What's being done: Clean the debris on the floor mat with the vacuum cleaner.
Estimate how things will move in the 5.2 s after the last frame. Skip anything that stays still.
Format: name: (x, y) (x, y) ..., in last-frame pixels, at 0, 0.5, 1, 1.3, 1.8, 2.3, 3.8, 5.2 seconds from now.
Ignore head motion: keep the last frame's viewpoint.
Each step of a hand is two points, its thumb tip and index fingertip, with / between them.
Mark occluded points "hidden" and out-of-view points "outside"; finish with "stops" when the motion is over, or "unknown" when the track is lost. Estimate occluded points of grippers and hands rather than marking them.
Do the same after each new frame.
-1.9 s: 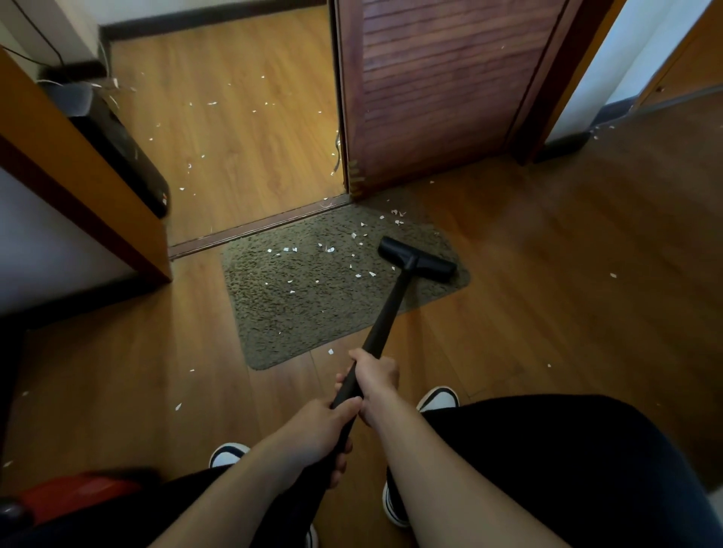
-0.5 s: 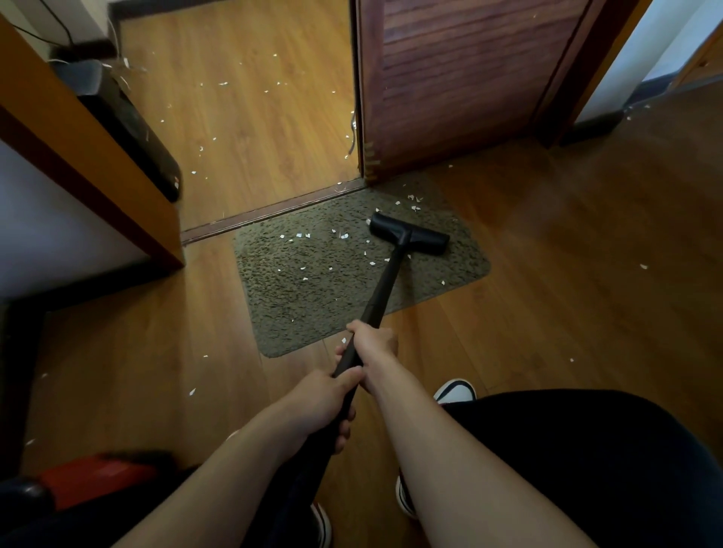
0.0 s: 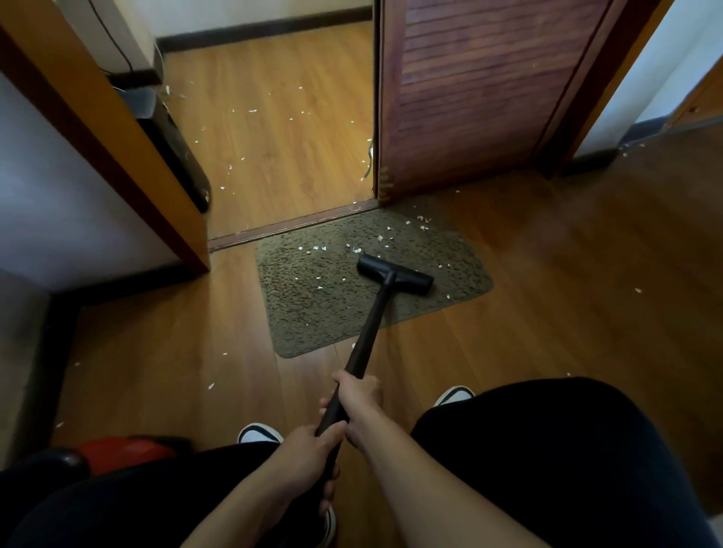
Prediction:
black vacuum wand with floor nozzle: (368, 334) (367, 319) (408, 338) (424, 350) (438, 336) (422, 336) (436, 341) (392, 329)
left hand: (345, 425)/(342, 454) (350, 398)/(347, 420) (374, 436)/(367, 458) (392, 447)/(382, 467) (413, 410)/(405, 433) (393, 412)/(388, 440) (402, 422)/(393, 444) (366, 408)/(363, 435)
right hand: (333, 379)/(339, 383) (335, 359)/(339, 364) (368, 381)/(372, 384) (382, 390)/(387, 393) (397, 362)/(400, 369) (384, 366)/(388, 372) (394, 376)/(398, 382) (358, 363)/(365, 368)

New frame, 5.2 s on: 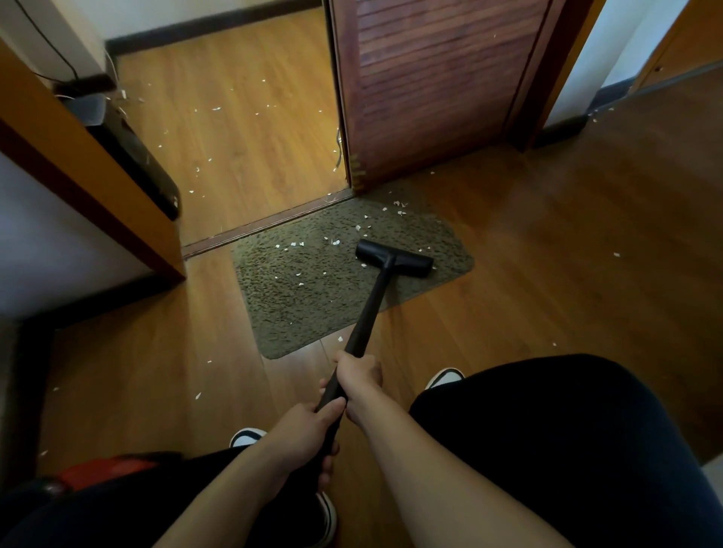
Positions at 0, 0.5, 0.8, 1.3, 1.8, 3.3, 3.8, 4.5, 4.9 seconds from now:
black vacuum wand with floor nozzle: (367, 319) (370, 298) (346, 316) (334, 326) (342, 303) (304, 288) (292, 294) (245, 336) (240, 296)
left hand: (344, 402)/(343, 430) (352, 365)/(351, 386) (329, 399)/(331, 422) (319, 412)/(322, 446) (333, 368)/(338, 397) (299, 345)/(303, 369) (288, 351)/(290, 375) (240, 417)/(249, 443) (239, 354)/(243, 375)
right hand: (336, 357)/(345, 361) (341, 331)/(347, 336) (318, 357)/(325, 363) (307, 369)/(317, 372) (319, 335)/(325, 342) (285, 319)/(294, 326) (276, 328)/(284, 336) (231, 379)/(244, 383) (231, 332)/(241, 338)

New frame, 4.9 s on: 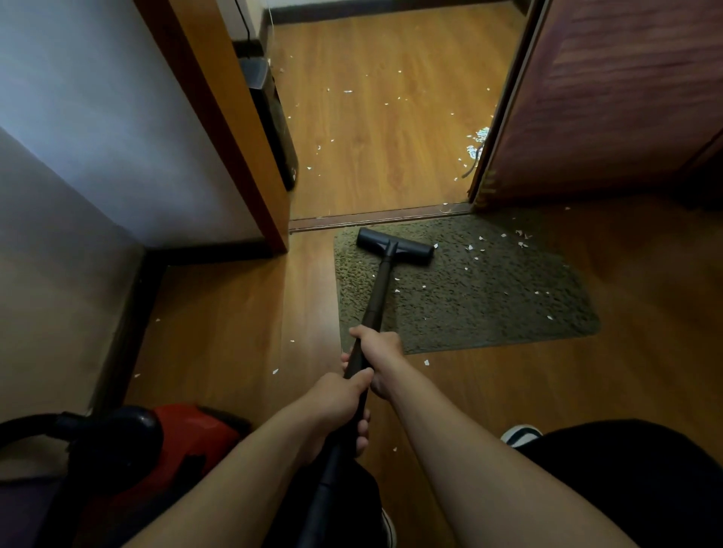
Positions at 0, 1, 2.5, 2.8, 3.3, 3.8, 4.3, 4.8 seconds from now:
black vacuum wand with floor nozzle: (375, 303) (362, 350) (354, 312) (371, 305) (387, 287) (372, 320) (392, 294) (380, 298)
left hand: (373, 372)/(369, 394) (349, 452)/(347, 473) (347, 385)/(344, 398) (368, 370)/(363, 403) (390, 347)/(386, 369) (366, 407)/(369, 434) (390, 361)/(388, 383) (375, 372)/(375, 397)
right hand: (351, 335)/(356, 342) (330, 388)/(337, 402) (328, 346)/(333, 355) (346, 333)/(353, 341) (364, 314)/(370, 321) (345, 356)/(353, 363) (365, 324)/(371, 333) (354, 333)/(361, 341)

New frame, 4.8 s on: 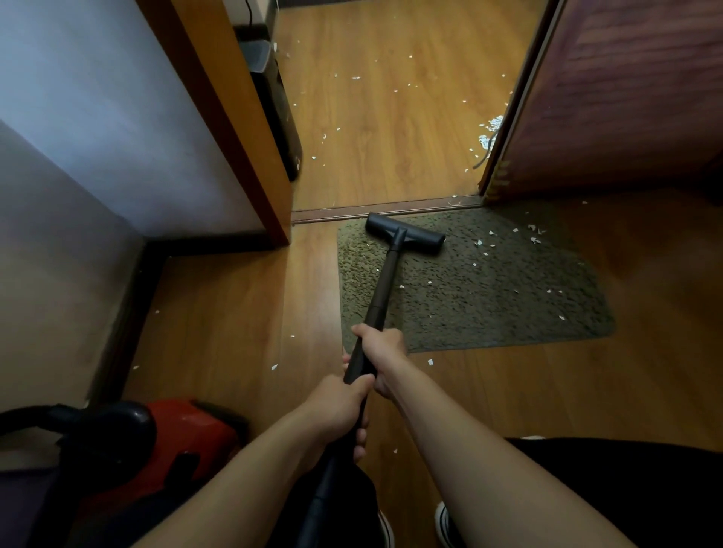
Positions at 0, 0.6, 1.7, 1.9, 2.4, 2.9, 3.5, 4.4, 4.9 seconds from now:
black vacuum wand with floor nozzle: (381, 296) (379, 302) (358, 307) (366, 294) (367, 312) (375, 380) (389, 375) (380, 416) (432, 322)
left hand: (372, 377)/(372, 405) (371, 390)/(369, 415) (352, 391)/(351, 415) (365, 366)/(361, 393) (358, 399)/(357, 426) (350, 519)/outside (374, 505)/(372, 528) outside (421, 421)/(417, 441)
right hand: (353, 333)/(360, 341) (350, 340)/(356, 349) (335, 342)/(341, 350) (343, 322)/(349, 330) (340, 349)/(344, 358) (333, 423)/(343, 433) (352, 415)/(358, 424) (340, 459)/(349, 463) (397, 363)/(400, 371)

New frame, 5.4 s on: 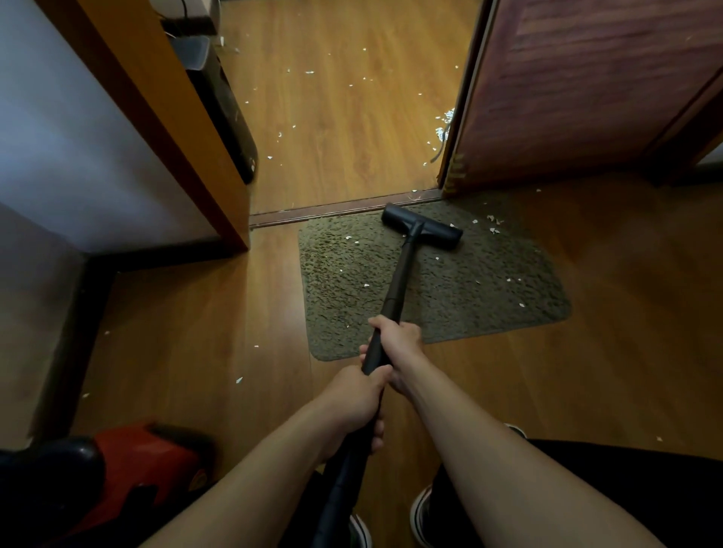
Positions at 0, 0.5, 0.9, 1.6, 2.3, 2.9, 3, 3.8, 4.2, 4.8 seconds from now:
black vacuum wand with floor nozzle: (395, 292) (374, 335) (386, 345) (445, 289) (416, 353) (429, 301) (432, 293) (416, 305) (420, 299) (434, 314)
left hand: (389, 366)/(391, 383) (359, 442)/(358, 475) (370, 461)/(369, 492) (435, 357)/(431, 389) (388, 473)/(383, 520) (414, 384)/(411, 407) (418, 366)/(416, 390) (400, 385)/(395, 423) (408, 369)/(405, 402) (416, 398)/(411, 424)
right hand: (368, 325)/(372, 332) (339, 380)/(346, 386) (349, 390)/(357, 395) (407, 315)/(411, 327) (367, 396)/(378, 397) (389, 335)/(398, 343) (395, 324)/(402, 331) (377, 338)/(387, 346) (387, 325)/(396, 336) (392, 341)/(398, 354)

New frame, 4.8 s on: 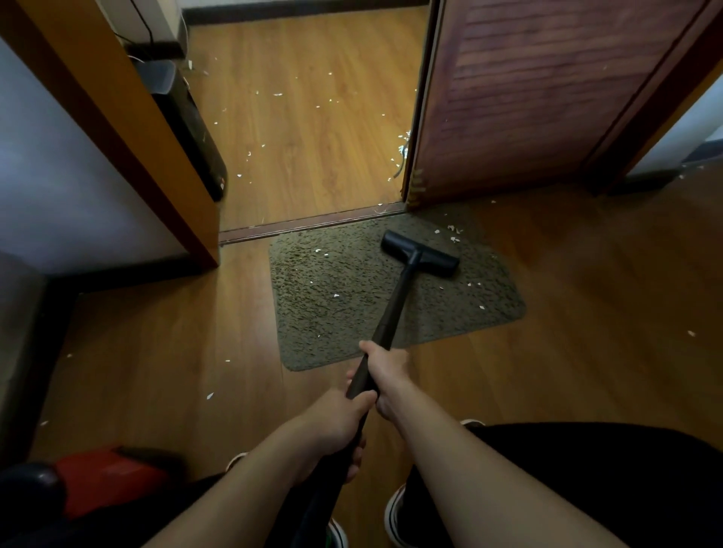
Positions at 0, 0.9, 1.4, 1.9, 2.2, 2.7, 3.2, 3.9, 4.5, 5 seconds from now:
black vacuum wand with floor nozzle: (391, 315) (458, 358) (467, 352) (458, 402) (467, 387) (471, 364) (444, 388) (470, 387) (455, 382) (475, 347)
left hand: (373, 392)/(370, 417) (434, 451)/(420, 482) (444, 434)/(432, 469) (421, 519)/outside (439, 484)/(424, 524) (445, 441)/(434, 475) (412, 491)/(399, 537) (440, 481)/(426, 522) (427, 481)/(415, 524) (455, 420)/(446, 455)
right hand: (356, 344)/(362, 356) (412, 383)/(415, 394) (421, 372)/(428, 384) (405, 428)/(412, 435) (419, 406)/(424, 417) (426, 378)/(434, 388) (398, 412)/(405, 418) (423, 406)/(426, 416) (408, 405)/(417, 413) (430, 359)/(436, 371)

